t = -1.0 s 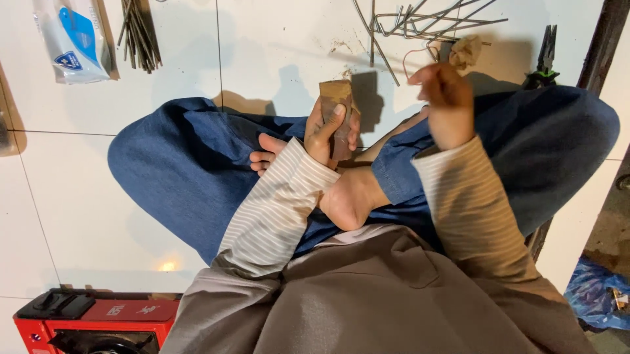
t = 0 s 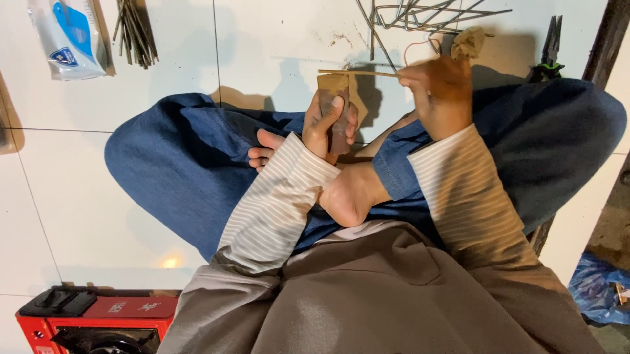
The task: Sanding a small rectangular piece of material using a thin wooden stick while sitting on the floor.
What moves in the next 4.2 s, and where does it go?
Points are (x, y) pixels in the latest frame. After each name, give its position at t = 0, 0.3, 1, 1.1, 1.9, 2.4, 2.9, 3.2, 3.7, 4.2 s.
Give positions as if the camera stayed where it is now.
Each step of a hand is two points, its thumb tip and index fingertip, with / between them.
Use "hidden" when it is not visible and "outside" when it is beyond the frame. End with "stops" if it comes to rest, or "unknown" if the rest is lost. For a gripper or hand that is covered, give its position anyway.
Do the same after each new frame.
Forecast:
thin wooden stick: (368, 74) (364, 76) (354, 81) (353, 84) (369, 79) (370, 86) (383, 79) (393, 68) (365, 81) (356, 85)
left hand: (336, 98)/(344, 94) (337, 101)/(343, 94) (341, 103)/(348, 96) (342, 104)/(346, 102) (340, 105)/(345, 92) (347, 106)/(355, 92) (345, 106)/(350, 92) (334, 105)/(340, 91) (336, 97)/(339, 85) (333, 94)/(335, 92)
right hand: (405, 77)/(404, 78) (395, 79)/(397, 77) (376, 78)/(378, 76) (377, 79)/(378, 77) (393, 71)/(395, 70) (387, 78)/(388, 77) (409, 72)/(406, 73) (415, 67)/(418, 70) (402, 97)/(394, 103) (396, 93)/(392, 103)

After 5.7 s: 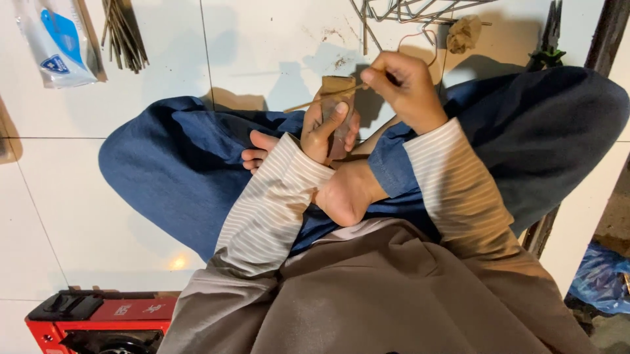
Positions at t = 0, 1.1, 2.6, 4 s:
thin wooden stick: (333, 96) (366, 97) (316, 39) (320, 42)
left hand: (343, 103)/(352, 93) (348, 102)/(355, 93) (331, 84)/(342, 101) (326, 79)/(335, 97)
right hand: (364, 76)/(370, 85) (378, 55)/(373, 85) (361, 96)/(349, 83) (362, 100)/(351, 90)

